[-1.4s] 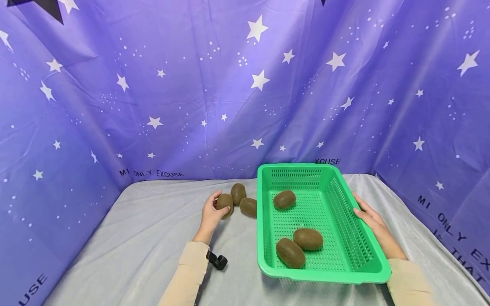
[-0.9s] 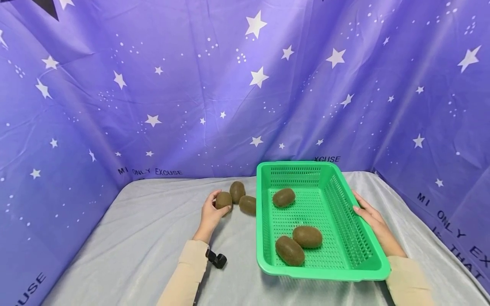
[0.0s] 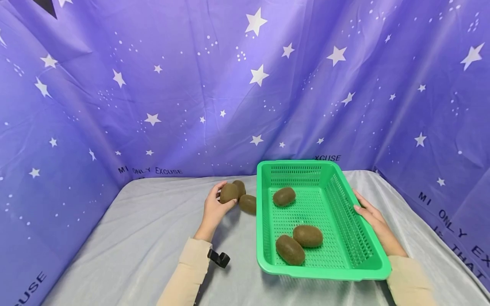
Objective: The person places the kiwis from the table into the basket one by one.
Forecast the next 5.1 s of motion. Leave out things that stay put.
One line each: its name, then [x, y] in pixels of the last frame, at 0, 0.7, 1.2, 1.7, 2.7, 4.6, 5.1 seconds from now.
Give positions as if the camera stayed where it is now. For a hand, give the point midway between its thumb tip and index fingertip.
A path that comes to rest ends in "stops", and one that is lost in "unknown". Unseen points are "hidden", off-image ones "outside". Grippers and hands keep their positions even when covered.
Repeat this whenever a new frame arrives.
brown kiwi: [229, 194] [236, 192] [251, 195] [264, 197] [277, 206] [318, 211] [318, 211]
left hand: [234, 192] [243, 190] [259, 192] [274, 195] [280, 200] [241, 188] [239, 185]

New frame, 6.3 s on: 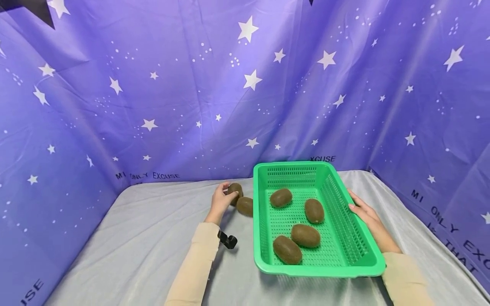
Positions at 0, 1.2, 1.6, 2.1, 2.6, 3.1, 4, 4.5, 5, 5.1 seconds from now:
brown kiwi: [235, 194] [236, 194] [235, 193] [231, 189] [230, 187] [235, 182] [257, 188] [260, 189] [289, 214] [289, 214]
left hand: [237, 189] [237, 191] [237, 192] [233, 188] [232, 185] [237, 180] [258, 186] [261, 187] [257, 188] [255, 188]

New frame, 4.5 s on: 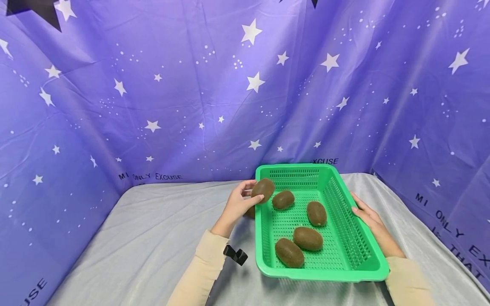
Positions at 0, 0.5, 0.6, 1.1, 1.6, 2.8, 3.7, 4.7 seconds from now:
brown kiwi: [263, 191] [291, 217] stops
brown kiwi: [250, 211] [250, 211] [250, 211] [250, 211] [248, 208] [248, 206] [241, 196] [264, 190]
left hand: [263, 189] [259, 190] [257, 190] [250, 194] [251, 199] [255, 209] [245, 196] [268, 189]

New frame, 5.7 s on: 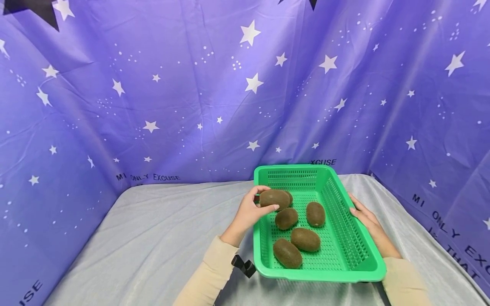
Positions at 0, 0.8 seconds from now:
brown kiwi: [275, 200] [277, 231]

